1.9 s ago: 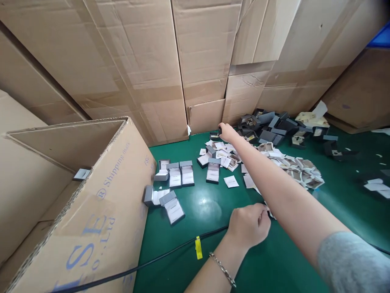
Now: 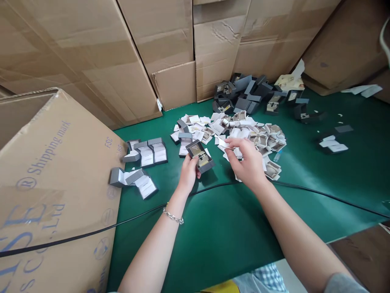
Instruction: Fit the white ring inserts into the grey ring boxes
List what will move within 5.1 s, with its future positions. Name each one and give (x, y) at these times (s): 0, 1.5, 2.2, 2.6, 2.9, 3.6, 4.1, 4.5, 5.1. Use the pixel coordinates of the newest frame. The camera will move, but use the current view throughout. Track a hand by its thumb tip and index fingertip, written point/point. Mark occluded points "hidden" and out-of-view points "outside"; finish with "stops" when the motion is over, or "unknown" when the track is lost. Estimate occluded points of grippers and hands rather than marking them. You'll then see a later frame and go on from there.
grey ring box: (200, 157) (206, 163) (206, 164) (208, 164) (206, 163) (197, 160) (199, 159) stops
flat white insert: (223, 144) (209, 163) (207, 165) (209, 167) (207, 167) (203, 164) stops
left hand: (198, 156)/(199, 154) (205, 161)/(207, 157) (203, 162)/(207, 157) (204, 164)/(209, 159) (207, 163)/(208, 159) (197, 158)/(199, 159) (198, 160)/(199, 161) (200, 161)/(201, 160) (200, 160)/(202, 160)
right hand: (227, 151)/(225, 151) (217, 165)/(207, 160) (214, 168)/(206, 162) (215, 164)/(208, 171) (211, 166)/(210, 177) (202, 179)/(199, 167) (210, 171)/(207, 174) (210, 173)/(206, 177) (209, 174)/(203, 172)

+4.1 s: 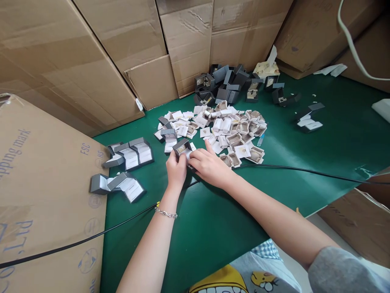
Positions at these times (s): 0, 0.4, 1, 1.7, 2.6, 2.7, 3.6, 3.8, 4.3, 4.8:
white lid insert: hidden hidden hidden hidden hidden hidden (198, 136) (200, 138) (194, 147) (195, 145)
left hand: (183, 154)/(184, 156) (184, 155)/(186, 154) (185, 155)/(186, 154) (187, 150)/(185, 148) (174, 149)/(172, 145) unknown
right hand: (195, 163)/(193, 167) (195, 165)/(193, 170) (194, 167)/(188, 166) (195, 164)/(181, 163) (216, 137)/(210, 133) (213, 139)/(210, 141) (204, 140)/(197, 139) (202, 141)/(204, 129) (197, 148)/(196, 146) (200, 146)/(199, 146)

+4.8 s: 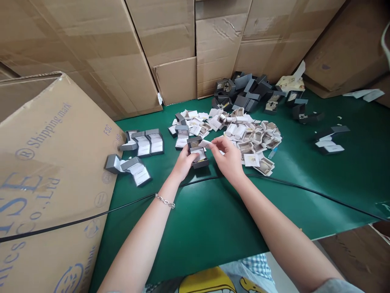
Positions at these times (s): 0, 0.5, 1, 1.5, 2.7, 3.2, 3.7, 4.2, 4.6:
white lid insert: (206, 144) (207, 148) (202, 151) (202, 151) (196, 150) (200, 152) (197, 152) stops
white ring insert: hidden hidden hidden hidden hidden (239, 132) (233, 130) (210, 137) (216, 131)
left hand: (198, 153)/(198, 143) (198, 152)/(199, 144) (202, 155)/(202, 147) (204, 154)/(203, 147) (197, 147)/(196, 144) (202, 150)/(200, 146) (199, 151)/(200, 144) (190, 153)/(180, 137) (182, 148)/(188, 150)
right hand: (211, 145)/(210, 145) (214, 148)/(206, 141) (209, 151)/(204, 149) (211, 148)/(206, 147) (233, 139)/(235, 129) (238, 136)/(242, 124) (231, 136)/(235, 123) (216, 145)/(217, 133) (218, 143)/(222, 126)

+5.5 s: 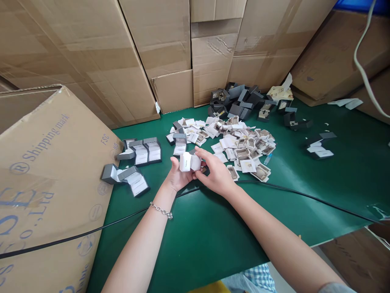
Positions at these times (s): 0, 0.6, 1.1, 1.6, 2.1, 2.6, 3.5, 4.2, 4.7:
grey ring box: (196, 161) (197, 161) (196, 159) (194, 159) (194, 158) (195, 153) (198, 152) (199, 153) (189, 149)
white ring insert: (190, 163) (192, 164) (194, 164) (208, 151) (211, 147) (208, 149) (202, 157) (203, 159) (193, 153)
left hand: (173, 156)/(199, 156) (188, 161)/(200, 157) (190, 161)/(202, 162) (190, 153)/(190, 158) (199, 159)/(192, 151) (204, 164)/(194, 149) (201, 166)/(199, 150) (200, 166)/(203, 151) (193, 161)/(191, 146)
right hand: (200, 170)/(193, 154) (194, 173)/(190, 155) (197, 172)/(190, 157) (205, 157)/(206, 144) (207, 153)/(211, 141) (205, 155)/(211, 142) (201, 161)/(197, 152) (200, 161)/(198, 159) (197, 163)/(190, 154)

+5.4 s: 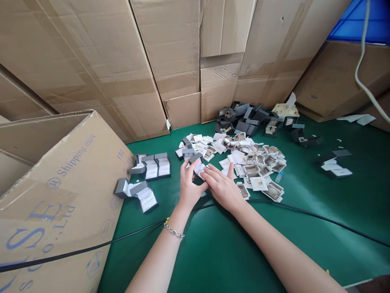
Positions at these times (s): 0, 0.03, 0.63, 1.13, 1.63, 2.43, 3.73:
grey ring box: (198, 166) (198, 166) (203, 169) (190, 182) (154, 189) stops
white lid insert: hidden hidden (202, 165) (188, 178) (152, 184) stops
white ring insert: (200, 171) (200, 171) (205, 173) (191, 186) (156, 195) stops
grey ring box: hidden hidden (244, 126) (244, 126) (244, 126) (244, 126) (194, 188)
left hand: (207, 179)/(198, 162) (207, 179)/(198, 162) (210, 183)/(202, 164) outside/(287, 277) (279, 291)/(272, 263) (177, 177)/(173, 172) (186, 175)/(188, 177)
right hand: (211, 179)/(201, 175) (211, 179)/(201, 175) (213, 181)/(200, 179) (198, 196)/(188, 191) (182, 191)/(171, 182) (249, 134)/(246, 122) (208, 177)/(204, 172)

